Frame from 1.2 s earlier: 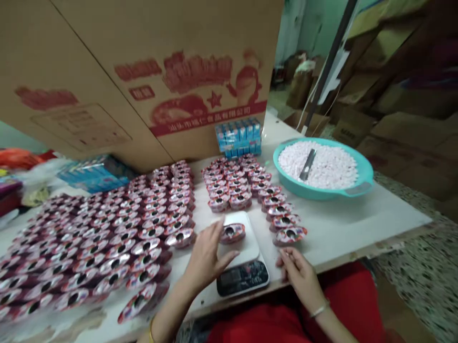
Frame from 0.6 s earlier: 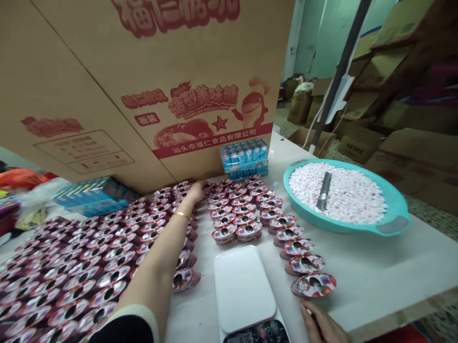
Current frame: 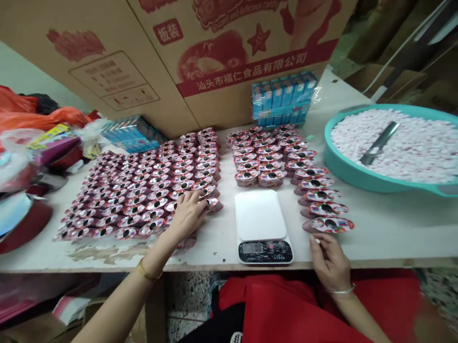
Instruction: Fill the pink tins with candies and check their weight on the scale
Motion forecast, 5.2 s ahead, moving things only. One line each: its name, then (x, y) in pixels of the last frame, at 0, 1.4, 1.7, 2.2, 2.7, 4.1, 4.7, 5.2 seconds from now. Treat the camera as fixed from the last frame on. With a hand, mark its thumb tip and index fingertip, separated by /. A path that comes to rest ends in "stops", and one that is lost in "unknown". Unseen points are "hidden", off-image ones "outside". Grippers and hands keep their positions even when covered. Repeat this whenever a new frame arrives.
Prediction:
pink oval tin: (210, 205) (260, 212) (257, 211) (258, 208) stops
left hand: (210, 210)/(207, 208) (226, 243)/(226, 236) (224, 243)/(225, 237) unknown
right hand: (311, 241)/(312, 236) (280, 221)/(279, 217) (257, 209)/(257, 203) (401, 156)/(411, 144) (381, 140)/(380, 147) (406, 167)/(410, 167) unknown

